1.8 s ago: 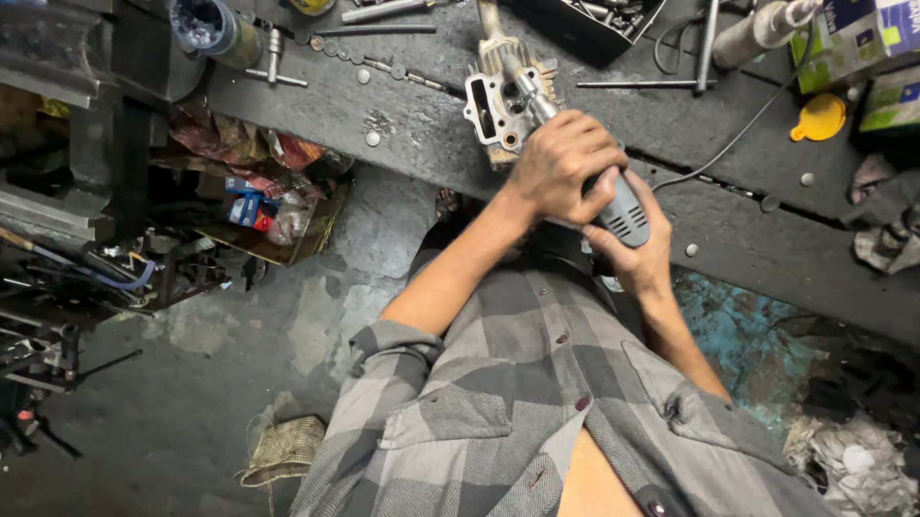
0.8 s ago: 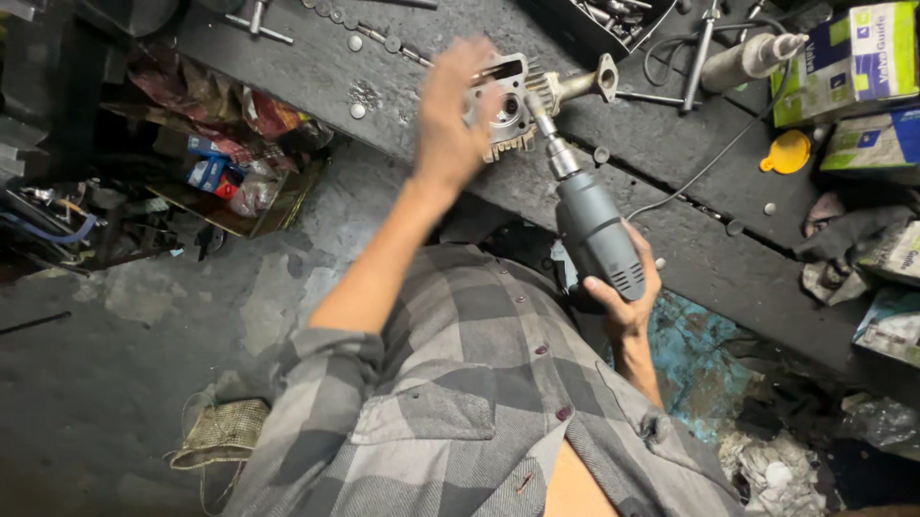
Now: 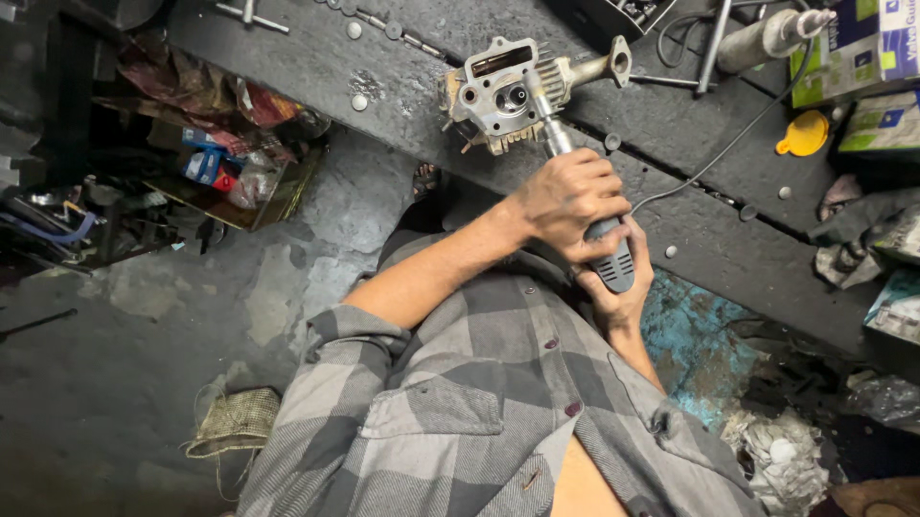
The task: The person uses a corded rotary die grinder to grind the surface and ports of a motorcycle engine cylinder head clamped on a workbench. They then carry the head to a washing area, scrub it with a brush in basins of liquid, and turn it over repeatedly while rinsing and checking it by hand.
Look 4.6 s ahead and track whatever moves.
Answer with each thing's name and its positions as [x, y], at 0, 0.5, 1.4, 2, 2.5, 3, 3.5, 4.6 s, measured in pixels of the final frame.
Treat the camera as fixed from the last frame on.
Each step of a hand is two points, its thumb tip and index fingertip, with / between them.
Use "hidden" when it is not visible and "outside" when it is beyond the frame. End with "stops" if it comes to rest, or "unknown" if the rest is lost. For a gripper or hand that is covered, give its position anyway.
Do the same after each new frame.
gray corded rotary grinder: [594, 223] [590, 224] [581, 248] [584, 243] [619, 250] [617, 242] [620, 238] [626, 251]
left hand: [617, 236]/[615, 212] [609, 236]/[609, 210] [594, 250]/[604, 227] [568, 177]/[570, 175] [475, 88]/[465, 65] [614, 280]/[643, 219] [627, 288]/[614, 216] [638, 275]/[631, 220]
right hand: [581, 271]/[621, 215] [574, 273]/[614, 216] [565, 292]/[604, 233] [575, 298]/[614, 234] [615, 307]/[648, 245] [603, 284]/[638, 224] [614, 283]/[643, 221] [609, 296]/[650, 232]

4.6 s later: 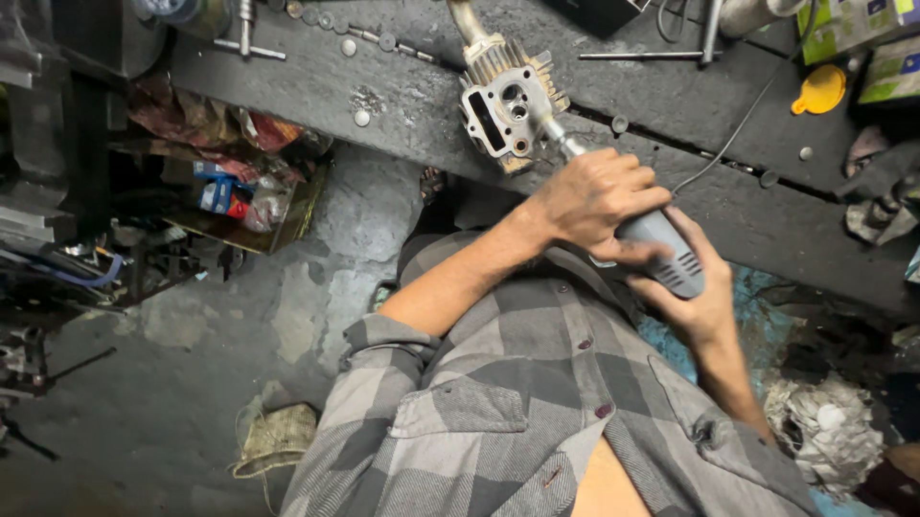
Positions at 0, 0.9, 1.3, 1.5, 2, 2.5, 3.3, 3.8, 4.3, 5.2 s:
metal engine cylinder head: [510, 103] [510, 103] [510, 103] [516, 107] [491, 121] [519, 115] stops
gray corded rotary grinder: [647, 234] [644, 232] [626, 251] [610, 252] [646, 259] [633, 236] [687, 174] [713, 175] [730, 214] [721, 224]
left hand: [663, 258]/[649, 203] [654, 226]/[645, 199] [474, 1]/outside outside [374, 157]/[401, 146] [621, 300]/[654, 199] [689, 248]/[691, 91] [716, 245]/[715, 91] [723, 278]/[740, 126] [727, 293]/[746, 154]
right hand: [634, 281]/[669, 212] [634, 278]/[662, 211] [629, 308]/[651, 230] [612, 309]/[638, 233] [645, 314]/[677, 245] [632, 285]/[663, 204] [703, 241]/[710, 167] [719, 250]/[726, 180] [722, 286]/[735, 219] [728, 284]/[742, 219]

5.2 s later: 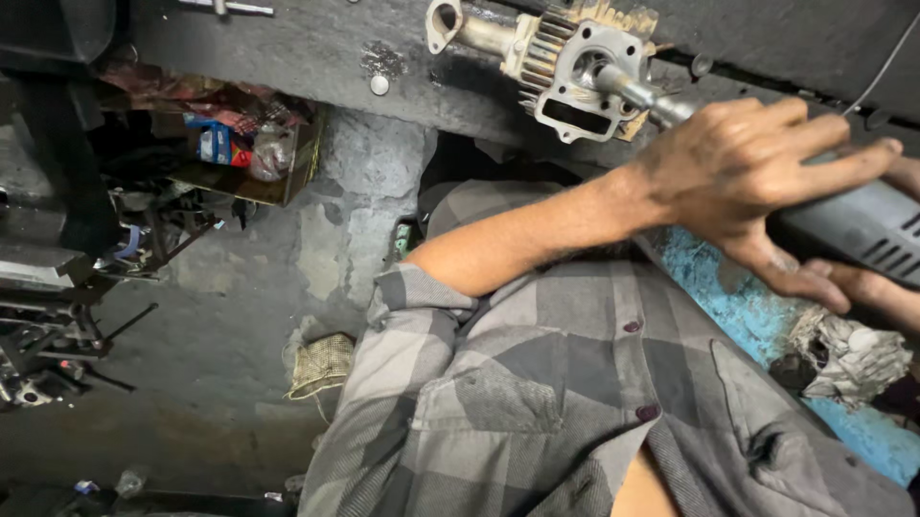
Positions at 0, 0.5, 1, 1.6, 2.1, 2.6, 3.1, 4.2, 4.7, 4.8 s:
metal engine cylinder head: [584, 72] [584, 72] [584, 72] [584, 72] [584, 72] [591, 76] [547, 84] [531, 22] [534, 10] [533, 11]
gray corded rotary grinder: [827, 208] [821, 214] [807, 203] [779, 200] [780, 182] [767, 217] [765, 203] [699, 167] [741, 121] [747, 115]
left hand: [834, 310]/[899, 143] [824, 303]/[873, 155] [816, 291]/[849, 152] [789, 282]/[819, 158] [801, 267]/[845, 138] [561, 32]/outside [528, 155]/[483, 88] [537, 95]/[500, 2] [548, 82]/[499, 8] [549, 80]/[500, 3]
right hand: [814, 265]/[845, 187] [813, 270]/[836, 196] [795, 255]/[803, 189] [789, 252]/[781, 191] [776, 239]/[795, 146] [776, 291]/[803, 188] [771, 272]/[788, 196] [715, 239]/[725, 138] [773, 204]/[775, 83] [770, 196]/[780, 69]

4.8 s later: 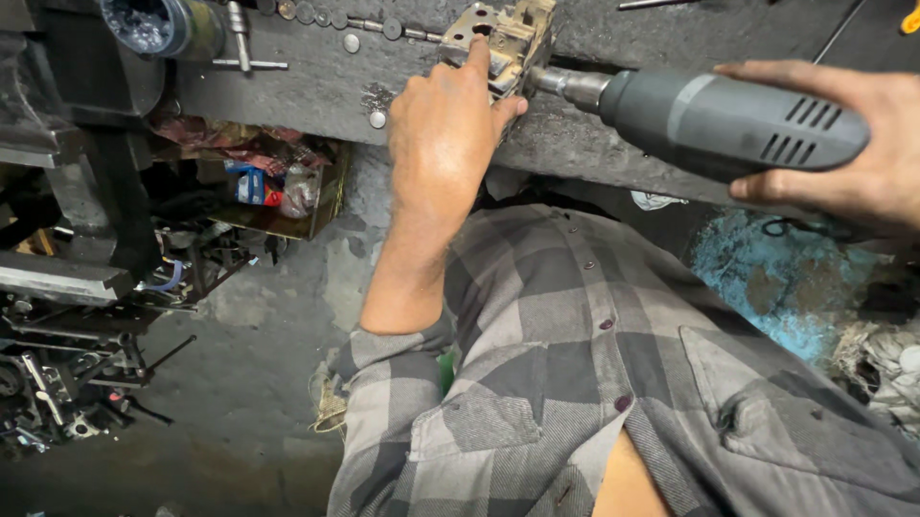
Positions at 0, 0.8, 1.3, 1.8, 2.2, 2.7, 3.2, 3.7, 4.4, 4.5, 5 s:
metal engine cylinder head: [500, 46] [509, 39] [508, 76] [539, 117] [531, 99] [531, 102] [518, 111] [543, 98] stops
gray corded rotary grinder: [712, 122] [644, 134] [740, 159] [810, 183] [708, 193] [673, 118] [522, 116] [802, 164] [760, 94] [768, 65] [767, 59]
left hand: [523, 104]/[474, 43] [528, 58]/[470, 32] [494, 93]/[477, 13] [479, 52]/[487, 36] outside outside/[437, 0] outside [379, 103]/[378, 82] [448, 144]/[442, 133] [456, 148]/[450, 138] [417, 174]/[414, 163]
right hand: [744, 196]/[736, 78] [681, 225]/[687, 77] [735, 225]/[766, 133] [790, 252]/[836, 163] [719, 250]/[742, 159] [740, 170]/[685, 49] [633, 120]/[562, 46] [799, 235]/[827, 92] [673, 155]/[754, 79] [678, 135]/[768, 41] outside

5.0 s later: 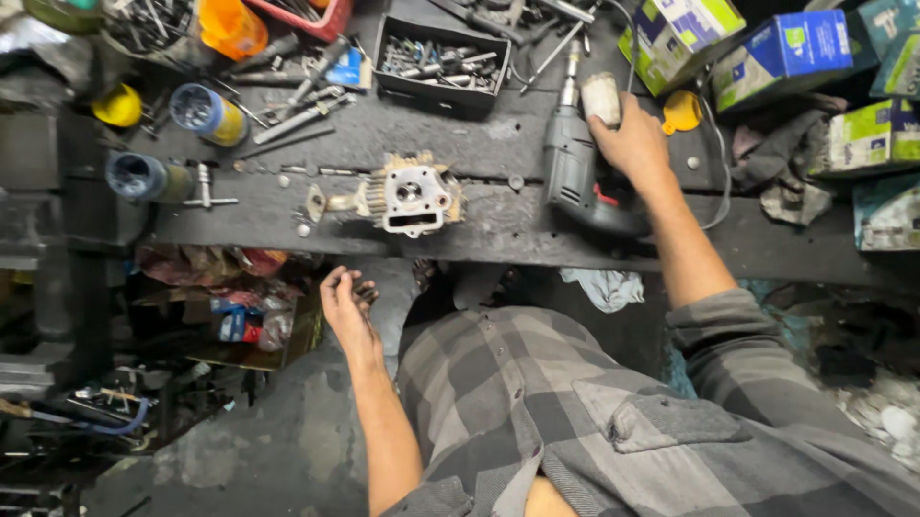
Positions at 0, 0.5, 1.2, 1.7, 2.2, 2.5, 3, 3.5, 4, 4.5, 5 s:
metal engine cylinder head: [411, 197] [411, 197] [409, 195] [389, 175] [426, 176] [370, 289] [248, 497] outside outside outside outside
white plastic squeeze bottle: [602, 103] [606, 103] [611, 77] [611, 77] [611, 77] [611, 77] hidden hidden hidden hidden hidden
left hand: [343, 273]/[342, 265] [297, 258]/[300, 250] [339, 208]/[350, 190] [333, 157]/[342, 140] [424, 165]/[408, 145] [258, 297]/[286, 275] [225, 499]/[229, 457] outside outside outside outside
right hand: [585, 114]/[618, 86] [586, 113]/[647, 88] [624, 48]/outside [626, 180]/[639, 153] [591, 228]/[584, 217] [568, 241]/[559, 235] [414, 265]/[406, 264] [254, 428]/[256, 424] [183, 505]/[193, 501] outside outside

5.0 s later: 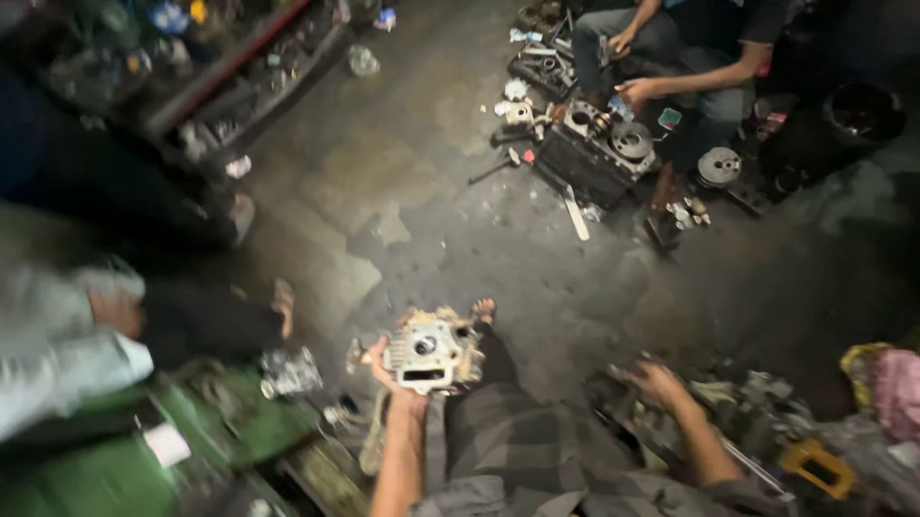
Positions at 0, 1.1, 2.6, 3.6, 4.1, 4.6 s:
metal engine cylinder head: [431, 352] [775, 193] outside outside outside outside
left hand: [382, 337]/[411, 311] [756, 136]/[785, 153] outside outside outside outside
right hand: [632, 405]/[593, 371] [759, 321]/[742, 334] outside outside outside outside

